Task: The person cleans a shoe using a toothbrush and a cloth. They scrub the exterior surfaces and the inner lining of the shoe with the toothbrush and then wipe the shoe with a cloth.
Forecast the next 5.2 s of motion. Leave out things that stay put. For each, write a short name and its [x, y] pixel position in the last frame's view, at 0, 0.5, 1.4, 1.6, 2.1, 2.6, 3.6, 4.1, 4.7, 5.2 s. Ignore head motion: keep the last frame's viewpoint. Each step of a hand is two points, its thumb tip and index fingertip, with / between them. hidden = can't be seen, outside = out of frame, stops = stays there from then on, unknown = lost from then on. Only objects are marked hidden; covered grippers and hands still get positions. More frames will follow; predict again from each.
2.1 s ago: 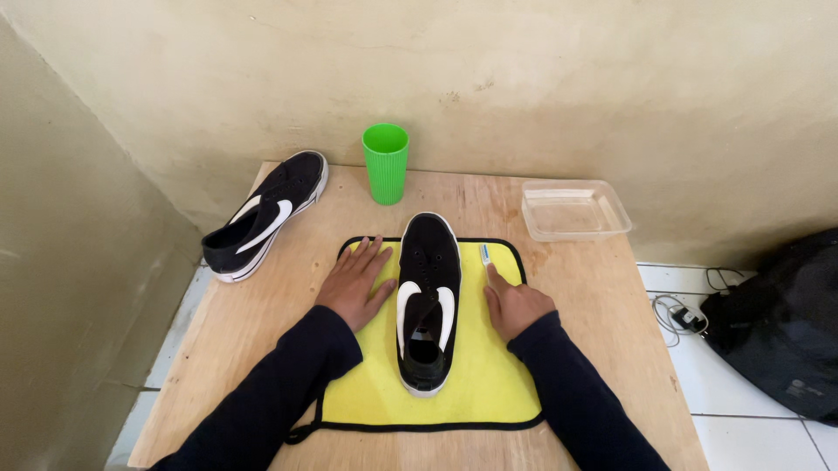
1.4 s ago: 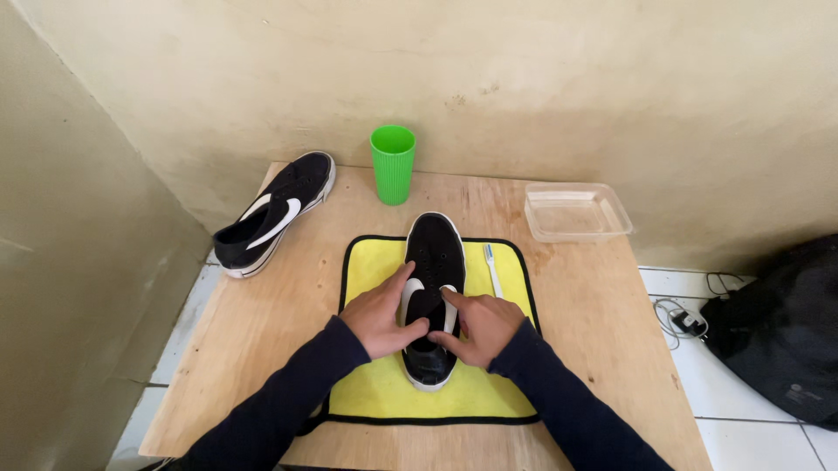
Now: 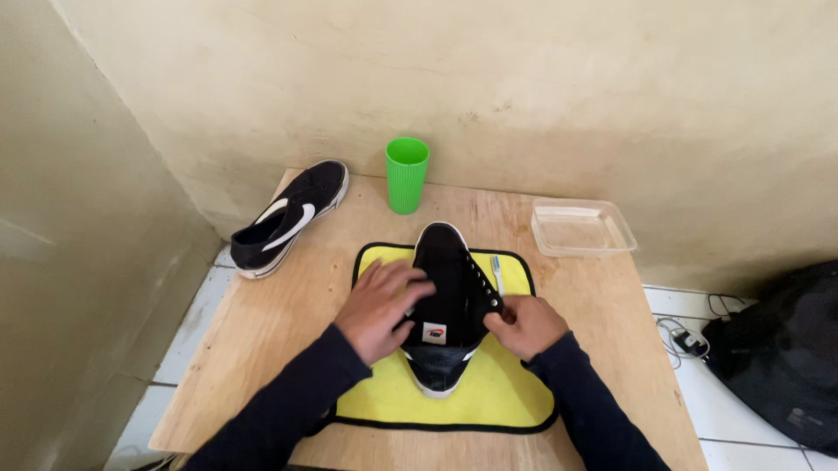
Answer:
white toothbrush: [499, 280] [499, 280] [499, 280] [499, 280] [499, 280] [499, 280] [455, 266] [433, 249] [406, 286] [455, 269]
left hand: [410, 327]/[434, 288] [425, 345]/[430, 314] [442, 202]/[448, 184] [447, 218]/[453, 201] [446, 274]/[458, 232] [427, 284]/[446, 256] [442, 228]/[432, 217] [437, 235]/[428, 214] [408, 219]/[396, 201] [400, 205]/[389, 199]
right hand: [491, 319]/[501, 328] [492, 310]/[476, 281] [486, 308]/[472, 286] [474, 308]/[470, 280] [475, 261]/[458, 241] [485, 293]/[483, 270] [512, 315]/[484, 293] [475, 293]/[460, 266] [455, 346]/[423, 316] [496, 324]/[476, 295]

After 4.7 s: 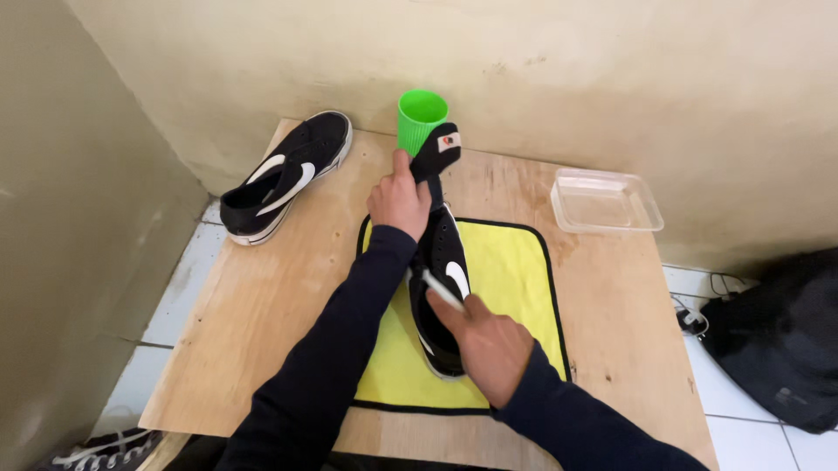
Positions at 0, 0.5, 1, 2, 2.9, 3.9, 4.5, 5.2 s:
black sneaker with white swoosh: [440, 275] [456, 285] [438, 287] [443, 289] [435, 286] [436, 288] [447, 291] [447, 301]
white toothbrush: [445, 293] [495, 265] [462, 269] [463, 272] hidden hidden hidden [553, 331]
left hand: [418, 186]/[404, 165] [409, 169]/[397, 162] [410, 200]/[399, 203] [413, 219]/[404, 206] [416, 233]/[412, 215] stops
right hand: [466, 328]/[433, 295] [509, 305]/[489, 273] [467, 293]/[448, 251] [487, 314]/[474, 282] [461, 286]/[444, 249] [437, 304]/[430, 261] [502, 341]/[470, 332] [599, 345]/[552, 325]

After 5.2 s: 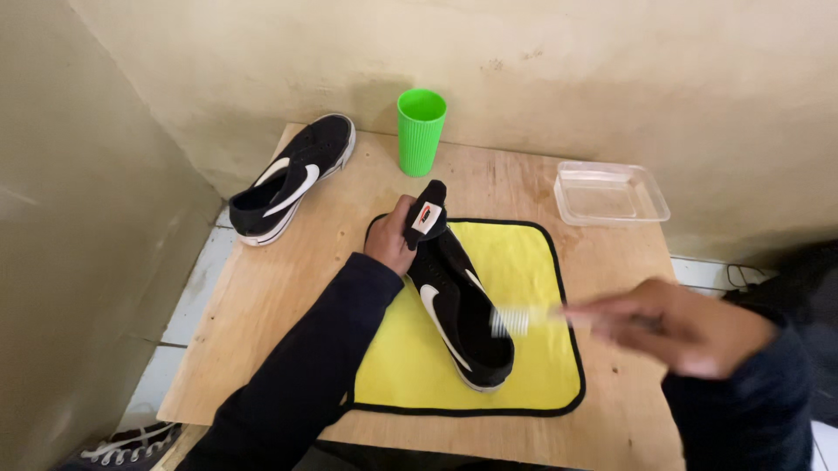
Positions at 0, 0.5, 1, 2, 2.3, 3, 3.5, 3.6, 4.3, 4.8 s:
white toothbrush: [543, 315] [533, 262] [543, 275] stops
left hand: [417, 225]/[418, 213] [417, 224]/[419, 211] [474, 298]/[475, 253] [398, 319]/[409, 247] [414, 300]/[444, 244] [449, 296]/[461, 278] [439, 313]/[457, 313] [447, 251]/[463, 242] [454, 194]/[455, 218] [447, 176]/[439, 206]
right hand: [598, 332]/[552, 314] [535, 289]/[534, 263] [472, 326]/[479, 283] [485, 321]/[487, 279] [460, 306]/[466, 247] [480, 294]/[472, 260] [483, 292]/[476, 253] [483, 285]/[476, 254] [485, 281]/[474, 259] [482, 284]/[471, 259]

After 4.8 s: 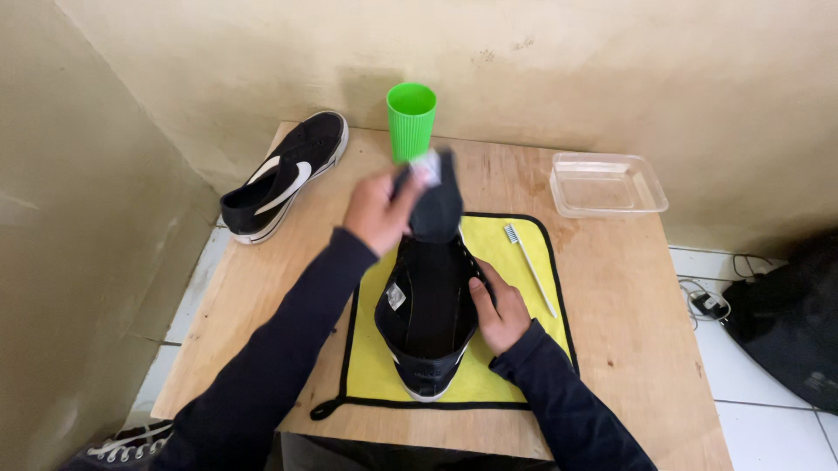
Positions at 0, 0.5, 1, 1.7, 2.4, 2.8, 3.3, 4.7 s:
white toothbrush: [530, 270] [530, 270] [530, 270] [530, 270] [530, 270] [530, 270] [530, 270] [542, 233]
left hand: [430, 170]/[425, 201] [436, 317]/[448, 309] [407, 280]/[424, 249] [422, 295]/[439, 280] [448, 289]/[446, 237] [450, 288]/[440, 245] [406, 259]/[419, 222] [415, 263]/[408, 220]
right hand: [473, 279]/[463, 254] [470, 286]/[466, 242] [461, 296]/[458, 242] [458, 308]/[447, 252] [469, 303]/[454, 249] [465, 301]/[446, 255] [468, 298]/[447, 255] [553, 255]/[545, 231]

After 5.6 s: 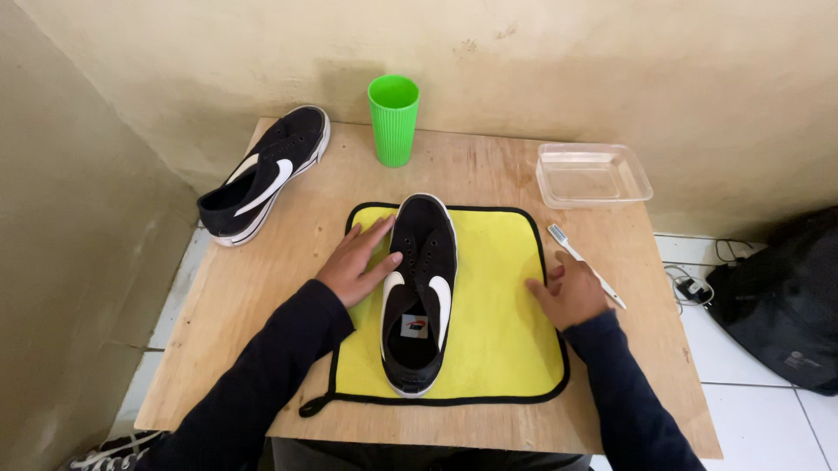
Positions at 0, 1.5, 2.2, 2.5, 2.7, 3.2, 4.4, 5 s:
yellow cloth with black trim: [474, 304] [470, 323] [465, 329] [465, 332] [469, 317] [464, 327] [464, 328] [462, 339]
right hand: [530, 284]/[554, 257] [461, 291]/[446, 276] [448, 256]/[431, 223] [458, 299]/[432, 268] [482, 301]/[452, 269] [439, 250]/[408, 214] [460, 264]/[434, 238] [464, 304]/[435, 277]

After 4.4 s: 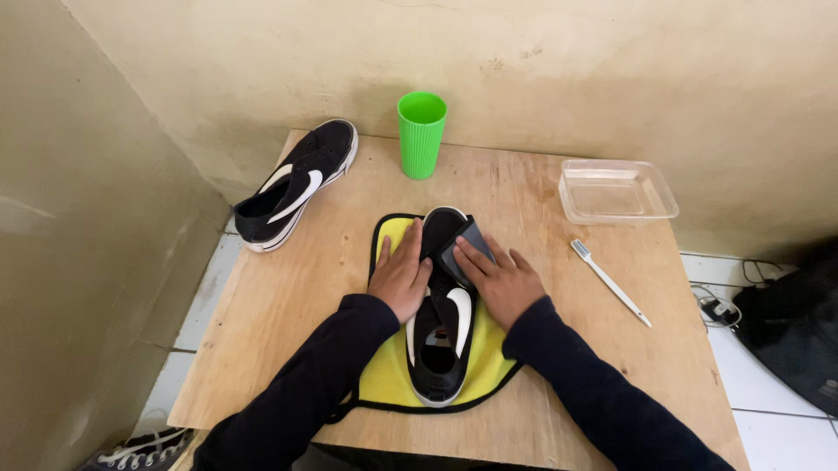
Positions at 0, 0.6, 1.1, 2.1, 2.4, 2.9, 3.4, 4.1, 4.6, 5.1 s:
yellow cloth with black trim: [484, 340] [483, 351] [484, 340] [494, 314] [497, 314] [497, 314] [483, 276] [471, 298] [468, 324] [478, 291]
right hand: [481, 276]/[456, 250] [485, 316]/[457, 288] [476, 277]/[453, 249] [535, 318]/[538, 319] [543, 297]/[542, 302] [535, 284]/[525, 285] [440, 289]/[460, 300] [434, 327]/[459, 346] [447, 256]/[466, 271] [452, 309]/[467, 324]

